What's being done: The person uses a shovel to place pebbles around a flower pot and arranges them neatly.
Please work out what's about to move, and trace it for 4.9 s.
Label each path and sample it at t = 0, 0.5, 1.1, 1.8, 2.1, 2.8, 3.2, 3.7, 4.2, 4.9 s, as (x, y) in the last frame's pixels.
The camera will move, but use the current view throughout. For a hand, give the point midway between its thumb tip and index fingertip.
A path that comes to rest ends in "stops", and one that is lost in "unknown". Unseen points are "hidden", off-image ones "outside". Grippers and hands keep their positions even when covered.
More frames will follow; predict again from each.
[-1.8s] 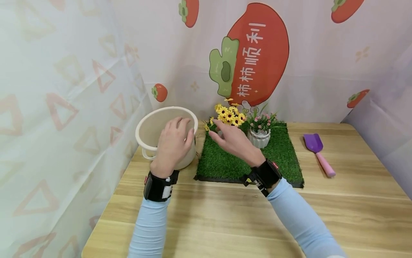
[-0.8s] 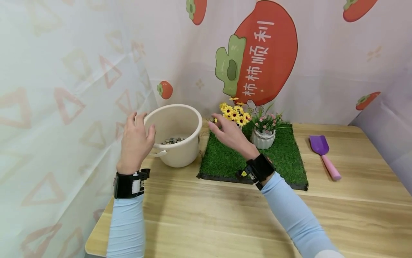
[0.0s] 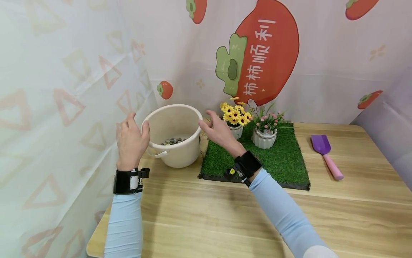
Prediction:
cream plastic bucket: (174, 135) (174, 135) (174, 134) (173, 133) (172, 131) (174, 133) (176, 137) (181, 144) (184, 150) (190, 157)
left hand: (135, 116) (135, 118) (139, 128) (138, 127) (136, 123) (135, 126) (137, 129) (142, 136) (143, 141) (148, 151)
right hand: (200, 115) (198, 116) (194, 119) (194, 120) (194, 117) (198, 116) (202, 121) (208, 130) (213, 136) (222, 146)

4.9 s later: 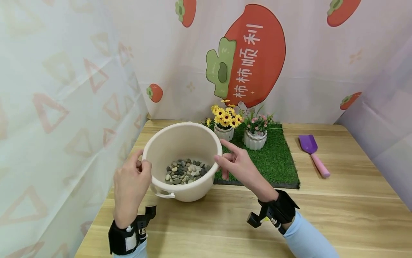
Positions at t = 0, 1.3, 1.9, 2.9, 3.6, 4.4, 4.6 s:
cream plastic bucket: (183, 161) (189, 171) stops
left hand: (139, 156) (146, 170) (147, 170) (145, 159) (144, 132) (161, 140) (162, 141)
right hand: (214, 148) (222, 159) (222, 159) (235, 155) (265, 143) (285, 139) (287, 138)

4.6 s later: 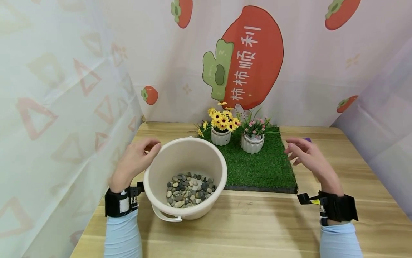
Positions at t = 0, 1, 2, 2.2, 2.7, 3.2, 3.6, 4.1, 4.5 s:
purple shovel with pink handle: (310, 150) (310, 150) (310, 150) (311, 157) stops
right hand: (285, 142) (296, 146) (307, 155) (309, 156) (311, 158) (310, 161) stops

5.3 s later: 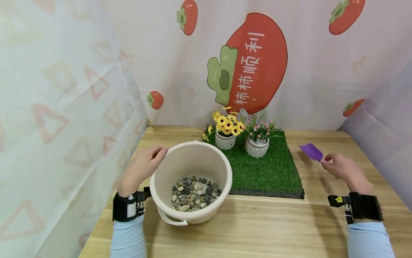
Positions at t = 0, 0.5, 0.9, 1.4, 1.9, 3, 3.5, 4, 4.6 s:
purple shovel with pink handle: (321, 160) (321, 156) (324, 155) (324, 152) (326, 146) (307, 144) (294, 142) (278, 141) (256, 149)
right hand: (322, 163) (321, 158) (324, 157) (324, 154) (327, 149) (310, 146) (299, 143) (284, 144) (261, 153)

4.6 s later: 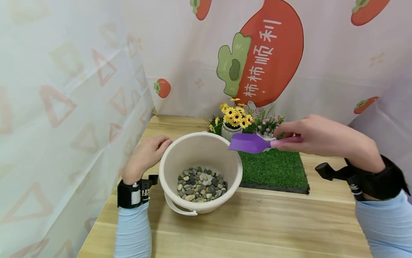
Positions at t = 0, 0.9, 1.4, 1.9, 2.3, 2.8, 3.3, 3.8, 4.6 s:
purple shovel with pink handle: (270, 145) (236, 154) (223, 160) (218, 164) (215, 166) (215, 168) (216, 168) (215, 170) (209, 172)
right hand: (274, 148) (243, 156) (227, 160) (221, 162) (218, 163) (213, 166) (212, 168) (212, 169) (207, 171)

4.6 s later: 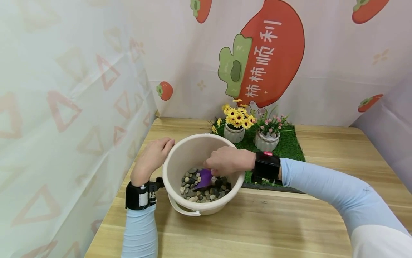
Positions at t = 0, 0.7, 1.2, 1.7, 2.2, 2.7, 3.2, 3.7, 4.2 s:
scoopful of pebbles: (192, 180) (190, 180) (190, 180) (189, 182) (187, 183) (183, 182) (183, 180) (182, 178) (183, 174)
left hand: (169, 146) (169, 147) (173, 149) (175, 154) stops

